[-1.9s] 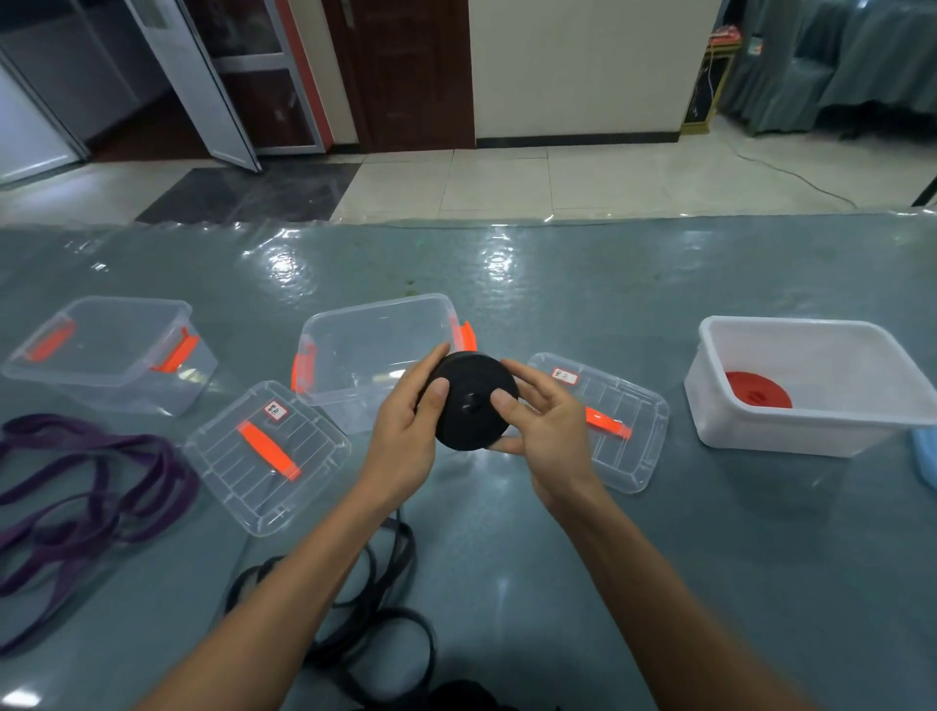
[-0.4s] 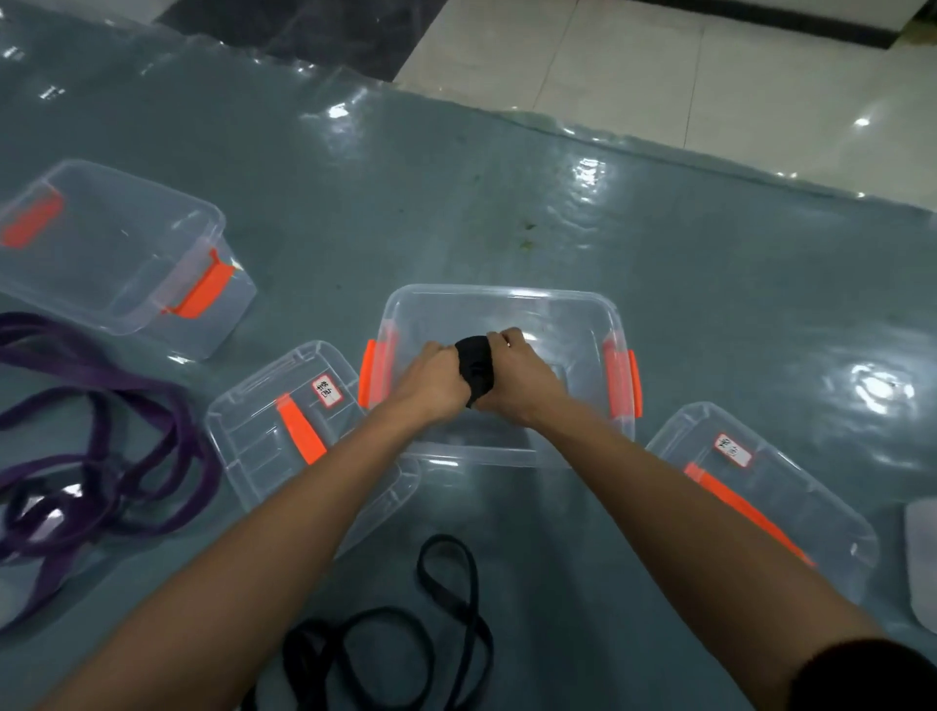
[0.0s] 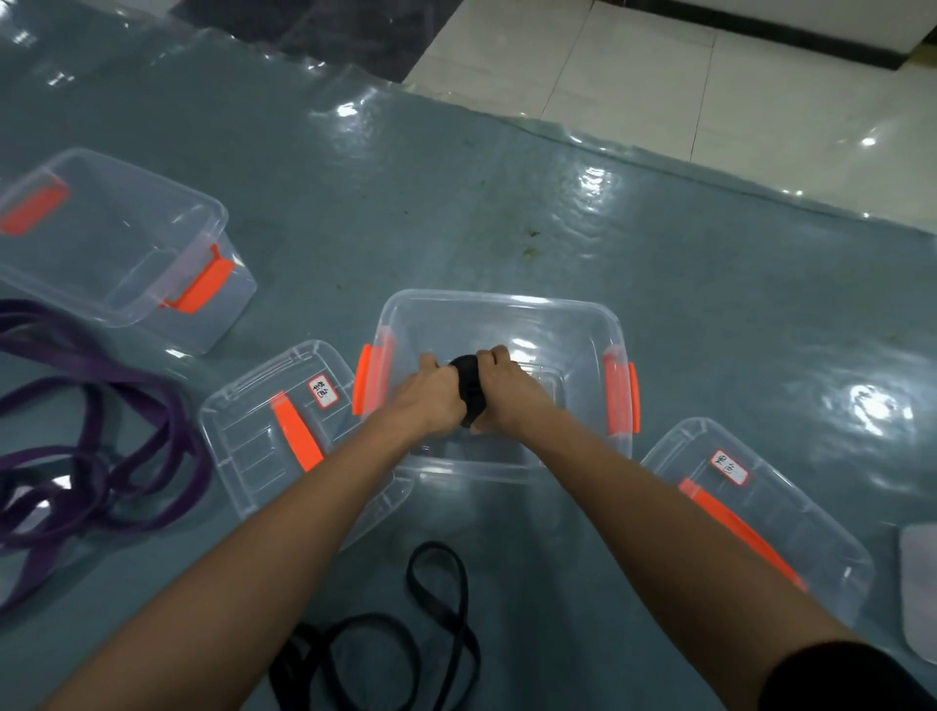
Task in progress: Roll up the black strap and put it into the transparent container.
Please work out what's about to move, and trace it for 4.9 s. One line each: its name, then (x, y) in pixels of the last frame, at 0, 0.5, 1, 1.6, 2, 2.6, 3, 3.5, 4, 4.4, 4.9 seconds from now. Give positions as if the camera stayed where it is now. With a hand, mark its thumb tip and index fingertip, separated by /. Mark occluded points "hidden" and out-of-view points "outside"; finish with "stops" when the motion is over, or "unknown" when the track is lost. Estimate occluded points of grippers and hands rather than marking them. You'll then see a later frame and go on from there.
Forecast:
black strap: (378, 645) (378, 645) (378, 645) (378, 645) (396, 654) (414, 602) (424, 618) (433, 627) (445, 630) (453, 648) (463, 632)
left hand: (453, 400)/(451, 390) (457, 407)/(452, 395) (461, 401)/(453, 392) (421, 560)/(435, 534) (327, 708)/(342, 631) (321, 614)/(326, 619) (375, 623)/(404, 593) (515, 686)/(554, 609) (600, 660)/(606, 635) outside/(678, 586) (665, 705)/(677, 656)
right hand: (478, 431)/(483, 363) (473, 410)/(484, 366) (497, 410)/(487, 403) (506, 563)/(491, 534) (447, 652)/(460, 628) (521, 560)/(514, 543) (586, 576)/(573, 560) (616, 632)/(605, 615) (625, 678)/(630, 627) (662, 710)/(652, 664) (713, 677)/(701, 664)

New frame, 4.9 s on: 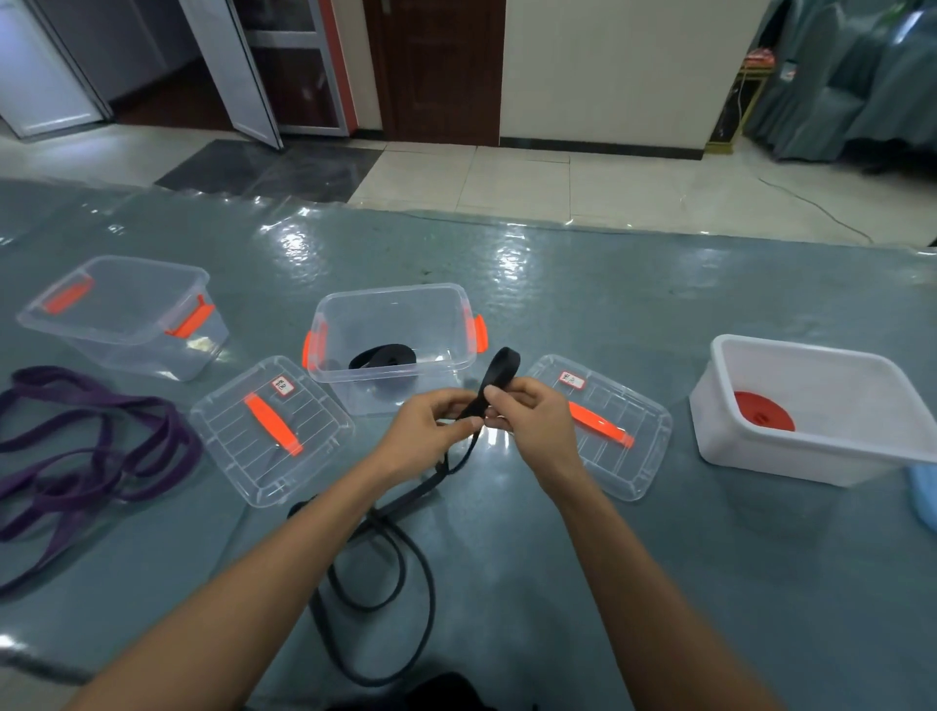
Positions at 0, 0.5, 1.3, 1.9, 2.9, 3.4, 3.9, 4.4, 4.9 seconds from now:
black strap: (398, 509) (391, 511) (389, 511) (387, 509) (392, 516) (392, 533) (390, 519) (385, 519) (382, 517)
left hand: (478, 424)/(482, 401) (442, 408)/(451, 418) (460, 418)/(469, 410) (446, 414)/(449, 423) (459, 425)/(457, 432) (453, 418)/(463, 415) (429, 421)/(434, 419) (430, 409)/(439, 397) (426, 414)/(432, 399)
right hand: (491, 392)/(488, 393) (502, 387)/(495, 374) (480, 379)/(477, 368) (496, 402)/(474, 363) (476, 407)/(483, 410) (457, 400)/(458, 407) (441, 414)/(443, 410) (451, 407)/(449, 391) (440, 411)/(443, 398)

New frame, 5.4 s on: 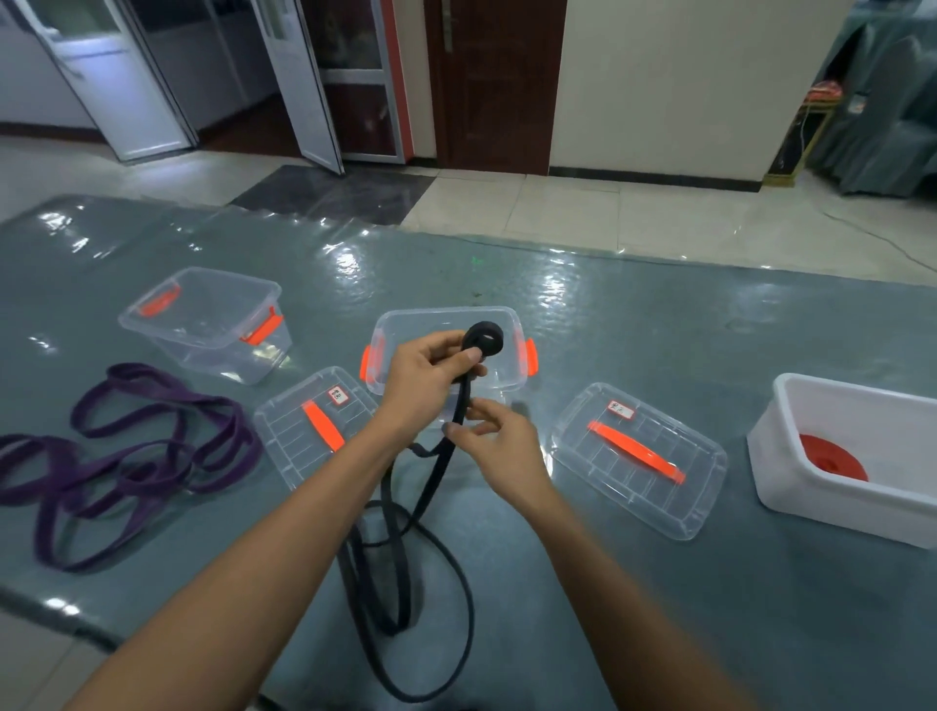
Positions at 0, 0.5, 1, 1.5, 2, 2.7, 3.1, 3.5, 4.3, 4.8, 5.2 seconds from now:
black strap: (414, 516) (400, 465) (365, 438) (320, 447) (314, 506) (299, 499) (313, 503) (306, 498) (307, 493) (299, 486) (314, 487)
left hand: (473, 356)/(479, 342) (419, 264)/(427, 244) (363, 240)/(372, 222) (321, 287)/(330, 265) (327, 404)/(335, 404) (316, 395)/(321, 376) (328, 411)/(336, 403) (323, 408)/(326, 386) (318, 423)/(326, 409) (312, 406)/(315, 381) (317, 423)/(328, 416)
right hand: (446, 423)/(458, 405) (439, 347)/(430, 353) (392, 388)/(376, 367) (359, 372)/(373, 340) (338, 408)/(325, 396) (328, 404)/(325, 385) (333, 418)/(319, 401) (346, 408)/(338, 389) (334, 417)/(333, 401) (338, 404)/(330, 384) (323, 426)/(321, 398)

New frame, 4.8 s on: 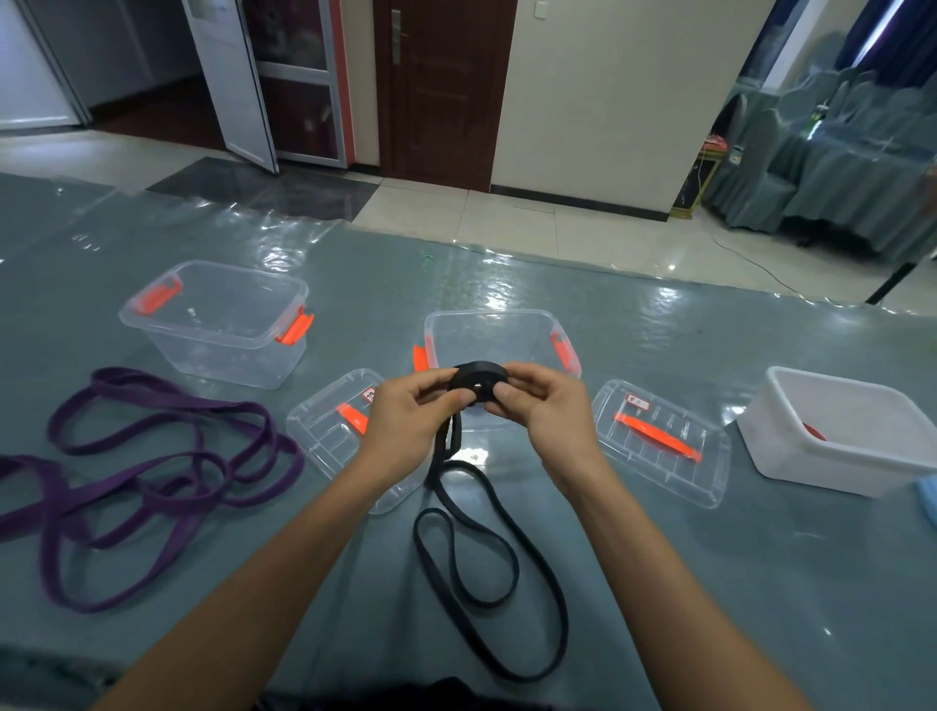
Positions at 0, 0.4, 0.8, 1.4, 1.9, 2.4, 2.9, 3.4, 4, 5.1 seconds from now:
black strap: (466, 472) (467, 475) (467, 477) (472, 482) (473, 486) (468, 489) (476, 474) (471, 476) (466, 474) (479, 420)
left hand: (468, 394)/(473, 369) (460, 413)/(470, 405) (464, 402)/(467, 380) (466, 400)/(471, 380) (470, 397)/(478, 381) (463, 402)/(474, 386) (466, 392)/(468, 370) (470, 387)/(475, 365) (472, 397)/(485, 379) (460, 406)/(467, 383)
right hand: (496, 391)/(492, 372) (476, 414)/(466, 388) (492, 397)/(490, 377) (502, 396)/(498, 373) (503, 398)/(491, 371) (497, 408)/(497, 377) (510, 394)/(512, 370) (506, 396)/(507, 368) (508, 406)/(493, 375) (512, 402)/(512, 376)

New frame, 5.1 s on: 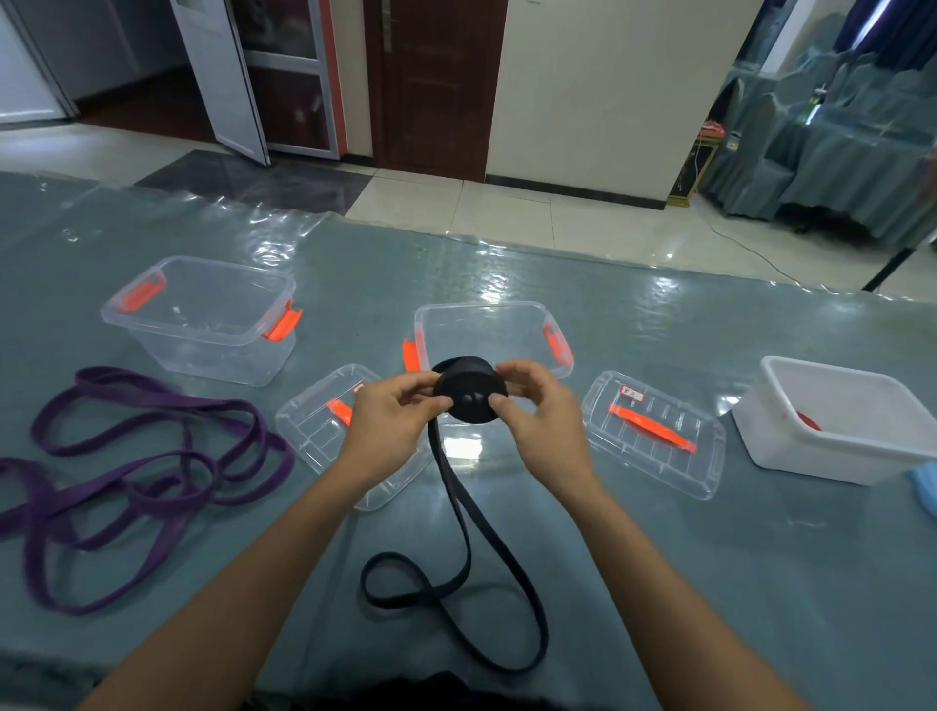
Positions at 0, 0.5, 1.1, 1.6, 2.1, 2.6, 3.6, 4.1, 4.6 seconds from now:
black strap: (466, 416) (473, 394) (472, 407) (475, 409) (472, 419) (482, 398) (471, 422) (473, 404) (483, 385)
left hand: (447, 402)/(453, 379) (456, 382)/(453, 353) (459, 403)/(460, 372) (457, 399)/(461, 376) (454, 419)/(464, 394) (460, 404)/(464, 375) (451, 409)/(463, 386) (448, 402)/(457, 382) (451, 393)/(456, 368)
right hand: (499, 397)/(498, 371) (499, 393)/(502, 363) (505, 395)/(503, 371) (500, 401)/(497, 372) (488, 411)/(483, 365) (505, 399)/(507, 365) (482, 418)/(475, 385) (492, 410)/(493, 383) (505, 390)/(504, 373)

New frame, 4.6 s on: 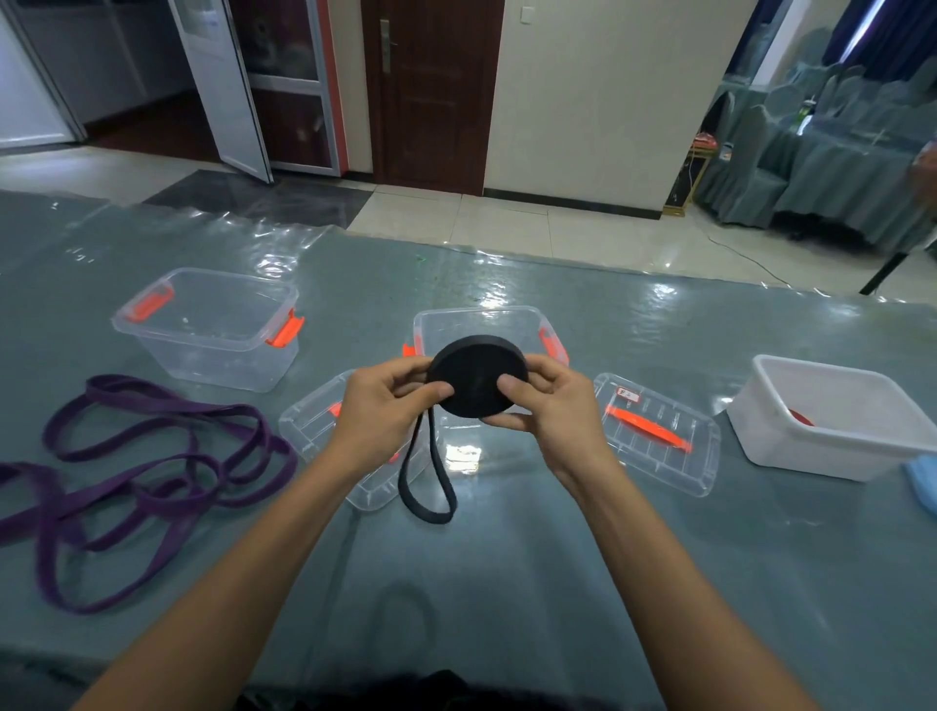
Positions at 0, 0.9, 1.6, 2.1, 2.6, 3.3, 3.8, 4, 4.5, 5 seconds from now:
black strap: (477, 378) (465, 394) (463, 378) (453, 360) (464, 400) (457, 405) (472, 383) (467, 384) (476, 375) (490, 350)
left hand: (447, 387)/(451, 361) (440, 401)/(443, 377) (436, 373)/(440, 353) (430, 355)/(437, 334) (453, 388)/(459, 374) (443, 390)/(451, 374) (446, 365)/(455, 348) (442, 365)/(452, 351) (455, 353)/(464, 342) (467, 317)/(477, 326)
right hand: (499, 383)/(498, 367) (491, 395)/(494, 365) (487, 393)/(496, 356) (477, 394)/(489, 353) (492, 391)/(481, 373) (496, 397)/(467, 356) (508, 393)/(487, 340) (498, 392)/(486, 341) (510, 376)/(502, 341) (520, 349)/(517, 326)

